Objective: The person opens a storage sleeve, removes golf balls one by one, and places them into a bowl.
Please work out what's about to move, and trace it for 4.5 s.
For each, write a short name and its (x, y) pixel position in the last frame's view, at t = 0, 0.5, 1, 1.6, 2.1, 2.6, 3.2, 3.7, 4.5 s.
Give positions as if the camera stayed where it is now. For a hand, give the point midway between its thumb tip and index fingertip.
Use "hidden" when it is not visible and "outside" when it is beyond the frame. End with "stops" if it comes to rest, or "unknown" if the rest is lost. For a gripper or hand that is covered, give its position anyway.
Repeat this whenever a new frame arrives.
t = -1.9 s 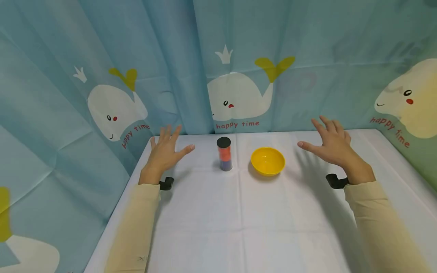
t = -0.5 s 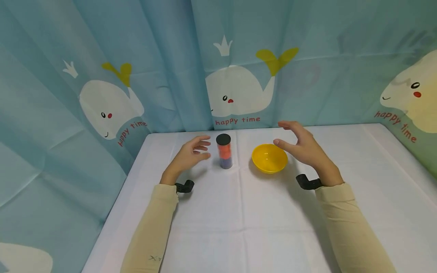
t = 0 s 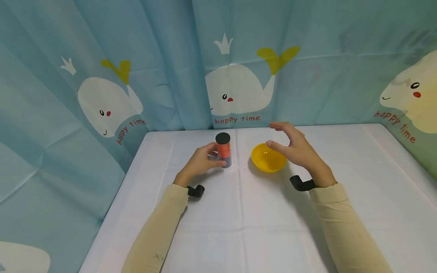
clear plastic tube: (224, 152) (224, 151) (227, 153) (233, 153) stops
black round cap: (223, 138) (223, 138) (229, 141) (245, 145) (253, 143) (256, 141) (256, 141) (255, 143) (254, 144)
orange golf ball: (223, 146) (223, 146) (227, 149) (239, 150) (244, 146) stops
orange golf ball: (224, 153) (224, 154) (226, 155) (232, 154) (234, 151) (236, 149) (235, 149) stops
blue golf ball: (225, 161) (226, 160) (224, 160) (224, 159) (225, 156) (224, 153) (222, 153) stops
left hand: (225, 155) (227, 157) (228, 158) (232, 159) (234, 156) (234, 153) stops
right hand: (269, 133) (259, 139) (250, 144) (247, 145) (249, 145) (253, 143) (254, 142) (253, 144) (252, 146)

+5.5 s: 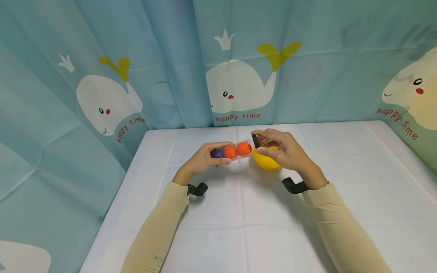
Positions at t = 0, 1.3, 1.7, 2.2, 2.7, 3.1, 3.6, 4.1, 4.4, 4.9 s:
clear plastic tube: (231, 151) (223, 142) (221, 141) (221, 140) (221, 140) (221, 140) (222, 141) (221, 140) (222, 141) (225, 144)
black round cap: (255, 141) (250, 150) (242, 158) (233, 166) (230, 171) (232, 174) (228, 181) stops
orange golf ball: (244, 149) (234, 138) (232, 136) (232, 136) (232, 136) (232, 137) (233, 137) (232, 137) (232, 138) (236, 142)
orange golf ball: (230, 152) (221, 143) (220, 142) (220, 141) (220, 141) (220, 141) (221, 142) (220, 142) (220, 142) (223, 145)
blue golf ball: (218, 153) (210, 146) (208, 145) (208, 145) (208, 145) (208, 145) (209, 146) (209, 145) (208, 145) (211, 147)
left hand: (234, 153) (225, 144) (223, 143) (222, 142) (222, 141) (222, 142) (223, 143) (222, 143) (222, 143) (225, 146)
right hand: (255, 142) (248, 152) (241, 160) (233, 169) (230, 174) (232, 176) (233, 176) (233, 172) (238, 162) (254, 148)

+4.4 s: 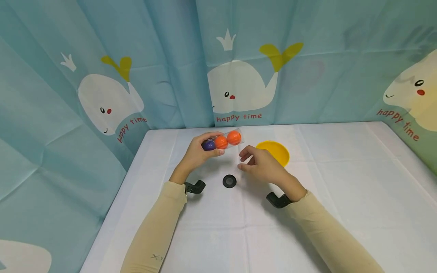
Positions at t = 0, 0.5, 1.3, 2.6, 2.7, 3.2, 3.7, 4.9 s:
clear plastic tube: (223, 141) (226, 145) (231, 146) (237, 150) (237, 150) (237, 150) (236, 148) (232, 146)
orange golf ball: (234, 138) (238, 142) (244, 145) (254, 150) (257, 150) (256, 151) (263, 150) (266, 147)
orange golf ball: (221, 143) (224, 145) (230, 146) (238, 150) (242, 150) (241, 150) (248, 147) (231, 146)
blue golf ball: (209, 146) (212, 148) (216, 147) (223, 149) (227, 149) (227, 150) (233, 148) (218, 147)
left hand: (224, 143) (227, 146) (230, 148) (235, 152) (236, 152) (236, 152) (234, 150) (232, 148)
right hand: (239, 163) (256, 149) (264, 146) (258, 153) (258, 154) (258, 153) (258, 154) (263, 149)

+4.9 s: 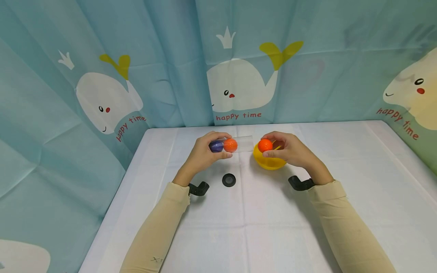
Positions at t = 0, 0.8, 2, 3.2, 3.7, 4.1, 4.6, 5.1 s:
orange golf ball: (266, 146) (271, 143) (275, 144) (273, 150) (267, 160) stops
orange golf ball: (230, 145) (231, 146) (232, 146) (231, 147) (232, 147) (232, 148) (231, 148) (241, 148)
right hand: (263, 148) (267, 144) (272, 145) (271, 151) (273, 148) (272, 142) (261, 145) (254, 151)

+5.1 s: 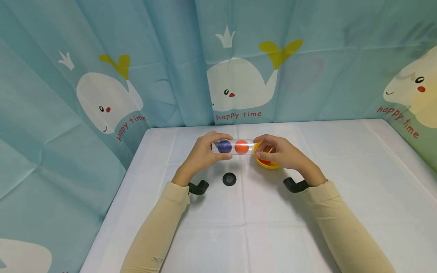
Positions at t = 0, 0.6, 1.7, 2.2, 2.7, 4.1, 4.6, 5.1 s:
orange golf ball: (241, 147) (256, 147) (259, 145) (261, 144) (264, 141) (278, 137) (277, 142) (277, 145)
blue golf ball: (225, 146) (241, 147) (234, 145) (216, 145) stops
right hand: (254, 150) (255, 150) (258, 148) (260, 146) (263, 144) (277, 137) (277, 143) (276, 146)

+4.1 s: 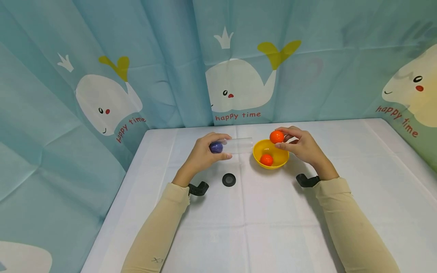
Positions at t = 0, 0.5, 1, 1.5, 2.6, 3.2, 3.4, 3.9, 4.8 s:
orange golf ball: (277, 137) (276, 142) (276, 145) (275, 147) (271, 151) stops
blue golf ball: (216, 147) (216, 148) (216, 147) (216, 147) (217, 148) (217, 148) (218, 148) (232, 147) (256, 144)
right hand: (276, 137) (276, 143) (275, 146) (275, 148) (271, 142) (256, 147) stops

